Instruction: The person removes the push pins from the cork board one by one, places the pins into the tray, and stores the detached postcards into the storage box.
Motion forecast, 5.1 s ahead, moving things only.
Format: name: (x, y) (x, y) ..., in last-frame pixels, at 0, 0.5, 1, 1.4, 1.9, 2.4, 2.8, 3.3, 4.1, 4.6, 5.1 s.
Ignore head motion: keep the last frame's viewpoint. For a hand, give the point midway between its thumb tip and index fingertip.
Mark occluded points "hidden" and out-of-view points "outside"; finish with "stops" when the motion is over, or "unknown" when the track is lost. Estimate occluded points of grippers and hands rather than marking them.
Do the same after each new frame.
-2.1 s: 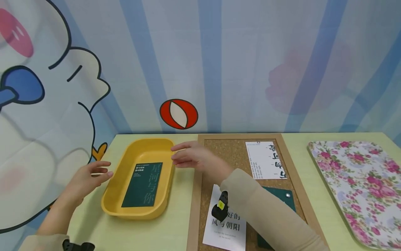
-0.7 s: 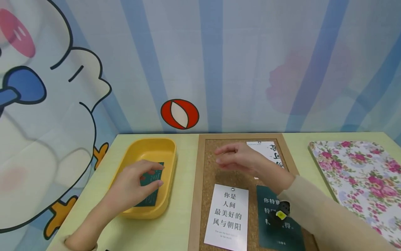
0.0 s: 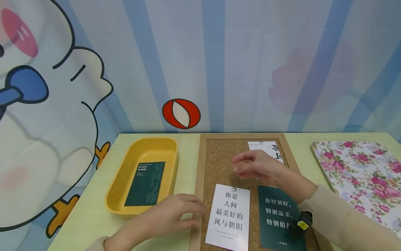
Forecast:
left hand: (204, 213) (217, 221) (225, 224) stops
right hand: (230, 162) (232, 173) (233, 182) (233, 185) (232, 186) stops

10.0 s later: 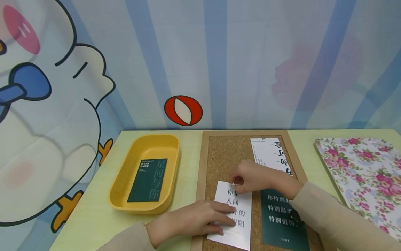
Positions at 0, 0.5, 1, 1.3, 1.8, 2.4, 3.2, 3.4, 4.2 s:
silver push pin: (233, 184) (235, 179) (241, 172) (245, 169) (256, 164) (272, 157) (313, 152) (325, 150) (349, 155)
right hand: (231, 182) (232, 177) (239, 172) (243, 170) (252, 164) (267, 159) (303, 152) (314, 150) (335, 153)

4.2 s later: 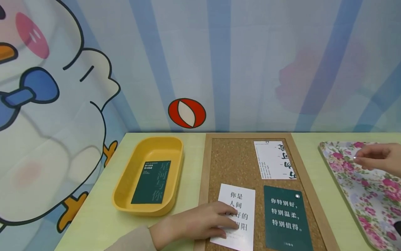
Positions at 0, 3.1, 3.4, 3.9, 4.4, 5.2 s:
left hand: (230, 223) (230, 223) (230, 222) (230, 222) (226, 215) (197, 193)

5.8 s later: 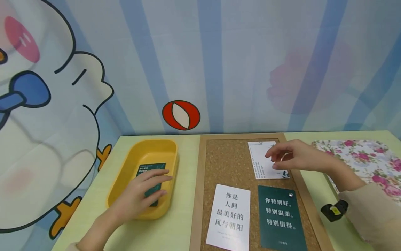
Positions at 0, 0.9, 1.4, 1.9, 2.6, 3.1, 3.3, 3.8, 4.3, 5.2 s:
white postcard with four rows of Chinese text: (229, 216) (229, 216) (229, 216) (229, 216) (229, 217) (230, 217) (230, 220) (229, 214) (227, 211) (229, 201)
left hand: (171, 182) (143, 173) (132, 168) (127, 173) (126, 179) stops
right hand: (262, 160) (244, 170) (236, 180) (233, 186) (233, 190) (232, 191) (231, 192) (230, 188) (229, 185) (228, 176)

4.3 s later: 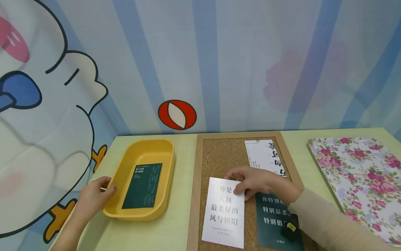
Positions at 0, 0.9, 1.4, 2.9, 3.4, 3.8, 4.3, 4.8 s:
white postcard with four rows of Chinese text: (224, 211) (226, 201) (222, 192) (225, 178) (225, 174) (225, 171) (221, 167) (212, 163)
right hand: (226, 184) (225, 175) (227, 169) (233, 160) (233, 157) (235, 156) (230, 152) (223, 149)

